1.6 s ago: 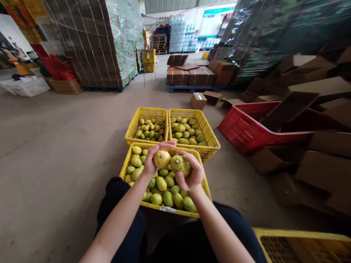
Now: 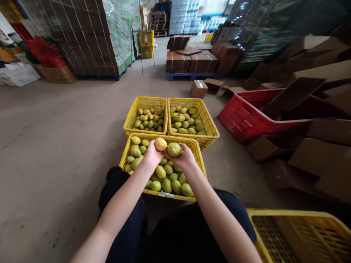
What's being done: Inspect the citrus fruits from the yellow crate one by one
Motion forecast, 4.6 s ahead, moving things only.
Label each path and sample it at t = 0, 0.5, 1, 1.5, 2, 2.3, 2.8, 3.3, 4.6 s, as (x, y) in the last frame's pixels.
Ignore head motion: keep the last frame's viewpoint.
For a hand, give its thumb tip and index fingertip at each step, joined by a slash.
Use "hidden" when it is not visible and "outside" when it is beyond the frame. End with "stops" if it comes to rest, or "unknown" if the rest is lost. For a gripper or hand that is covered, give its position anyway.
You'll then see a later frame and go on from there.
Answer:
smooth yellow lemon: (160, 144) (159, 144) (156, 139) (163, 133) (167, 136) (167, 137) (163, 133) (161, 141) (162, 141)
large bumpy green lemon: (174, 150) (176, 148) (180, 144) (185, 139) (185, 140) (185, 140) (180, 138) (176, 145) (177, 146)
left hand: (156, 139)/(161, 138) (153, 140)/(162, 139) (153, 133)/(153, 132) (172, 138)/(161, 126) (172, 141)/(167, 129) (174, 142)/(166, 129) (170, 136)/(163, 126) (159, 127)/(168, 132) (171, 147)/(169, 134)
right hand: (177, 143)/(176, 142) (180, 140)/(179, 140) (179, 138)/(183, 138) (177, 141)/(189, 131) (176, 142)/(188, 132) (176, 143)/(188, 132) (170, 144)/(187, 131) (175, 137)/(172, 137) (170, 146)/(173, 138)

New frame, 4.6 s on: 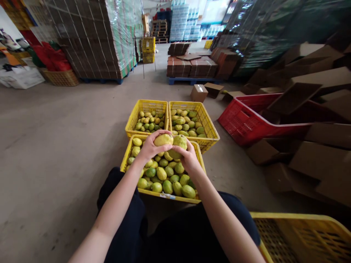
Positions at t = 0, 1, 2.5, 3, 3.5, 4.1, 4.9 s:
smooth yellow lemon: (163, 141) (163, 145) (161, 147) (160, 132) (155, 141) (152, 144) (149, 152)
large bumpy green lemon: (178, 146) (182, 149) (180, 150) (181, 146) (183, 147) (181, 149) (186, 154)
left hand: (173, 147)/(171, 135) (174, 159)/(173, 137) (175, 158)/(169, 141) (152, 123)/(161, 126) (150, 131)/(158, 133) (144, 129)/(155, 139) (149, 130)/(148, 149)
right hand: (171, 146)/(174, 139) (172, 151)/(176, 143) (168, 152)/(177, 141) (189, 131)/(181, 136) (190, 134)/(180, 137) (187, 135)/(180, 138) (194, 135)/(177, 142)

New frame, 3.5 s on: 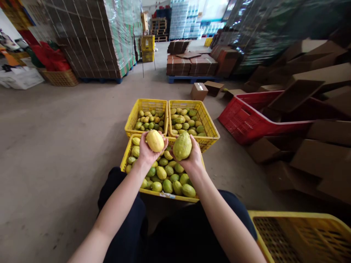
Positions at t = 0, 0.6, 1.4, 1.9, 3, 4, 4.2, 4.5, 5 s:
smooth yellow lemon: (155, 141) (152, 144) (148, 152) (146, 155) (162, 149) (161, 152) (160, 152) (161, 156) (163, 151)
large bumpy green lemon: (182, 146) (180, 148) (185, 153) (185, 163) (181, 151) (181, 150) (180, 153) (180, 158) (180, 153)
left hand: (149, 130)/(157, 132) (143, 128)/(154, 139) (148, 130)/(147, 149) (152, 134)/(147, 154) (157, 136)/(165, 144) (156, 139)/(167, 147) (156, 141)/(165, 149) (157, 144)/(169, 152) (158, 137)/(166, 145)
right hand: (190, 133)/(180, 136) (187, 134)/(180, 137) (193, 135)/(176, 142) (194, 150)/(173, 151) (185, 139)/(180, 141) (184, 145)/(182, 142) (174, 155)/(183, 145) (172, 161)/(184, 149) (178, 150)/(185, 147)

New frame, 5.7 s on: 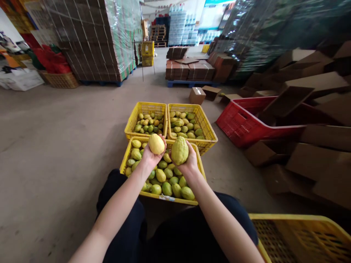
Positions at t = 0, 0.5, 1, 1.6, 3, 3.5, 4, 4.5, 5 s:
smooth yellow lemon: (156, 144) (164, 149) (167, 173) hidden hidden hidden hidden hidden hidden
large bumpy green lemon: (179, 150) (185, 149) (205, 149) (179, 156) hidden hidden hidden hidden hidden
pear-shaped green lemon: hidden hidden hidden hidden hidden hidden (152, 150) (143, 151) (127, 144)
left hand: (154, 139)/(159, 133) (164, 139)/(169, 142) (174, 178)/(168, 168) (148, 171)/(146, 165) (143, 164)/(142, 160) (140, 165)/(137, 163) (142, 142)/(147, 146) (140, 140)/(148, 140) (120, 136)/(131, 133)
right hand: (184, 141)/(182, 142) (191, 143)/(183, 139) (211, 145)/(205, 140) (182, 148)/(178, 148) (177, 173)/(179, 164) (178, 174)/(177, 166) (149, 158)/(154, 141) (146, 162)/(147, 139) (168, 180)/(168, 177)

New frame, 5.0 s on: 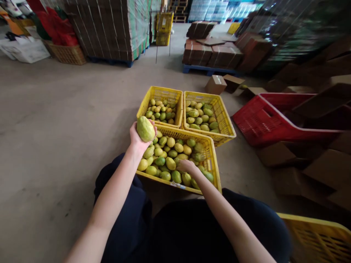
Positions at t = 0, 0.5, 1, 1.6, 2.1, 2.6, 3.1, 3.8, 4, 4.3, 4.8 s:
pear-shaped green lemon: (145, 129) (147, 129) (151, 130) (147, 129) (155, 129) (156, 131) (154, 129) (177, 137) (179, 131) (184, 133) (184, 128)
left hand: (139, 120)/(151, 119) (141, 119)/(152, 119) (146, 123)/(156, 121) (141, 123)/(150, 118) (149, 123)/(157, 118) (150, 125)/(159, 120) (148, 123)/(157, 118) (172, 126)/(178, 126) (176, 121)/(183, 120) (180, 120)/(189, 118) (180, 117)/(185, 114)
right hand: (178, 169)/(178, 167) (172, 170)/(175, 169) (168, 169)/(171, 161) (163, 163)/(165, 157) (180, 154)/(179, 148) (159, 170)/(161, 166) (163, 162)/(166, 156) (189, 145)/(203, 129) (199, 138)/(199, 124) (220, 126)/(204, 123) (215, 124)/(202, 123)

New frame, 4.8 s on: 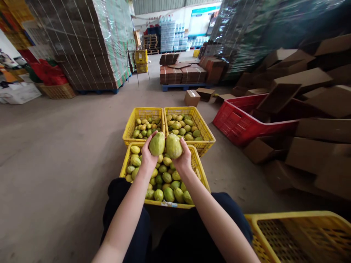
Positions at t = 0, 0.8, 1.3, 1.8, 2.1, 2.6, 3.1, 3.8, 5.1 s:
pear-shaped green lemon: (157, 144) (162, 145) (161, 142) (163, 146) (164, 147) (165, 149) (163, 150) (156, 150) (156, 154)
plump pale green lemon: (174, 146) (174, 146) (178, 141) (180, 144) (180, 146) (179, 145) (176, 146) (179, 148) (175, 155)
left hand: (152, 135)/(155, 132) (160, 137)/(159, 132) (154, 137)/(158, 131) (168, 140)/(166, 135) (170, 143)/(168, 136) (163, 137)/(167, 137) (161, 137)/(162, 138) (150, 139)/(151, 139) (151, 143)/(154, 143)
right hand: (179, 137)/(171, 137) (181, 137)/(175, 136) (185, 138)/(183, 131) (180, 139)/(181, 134) (185, 141)/(181, 133) (182, 140)/(178, 134) (180, 140)/(177, 136) (184, 141)/(180, 140) (179, 145)/(176, 147)

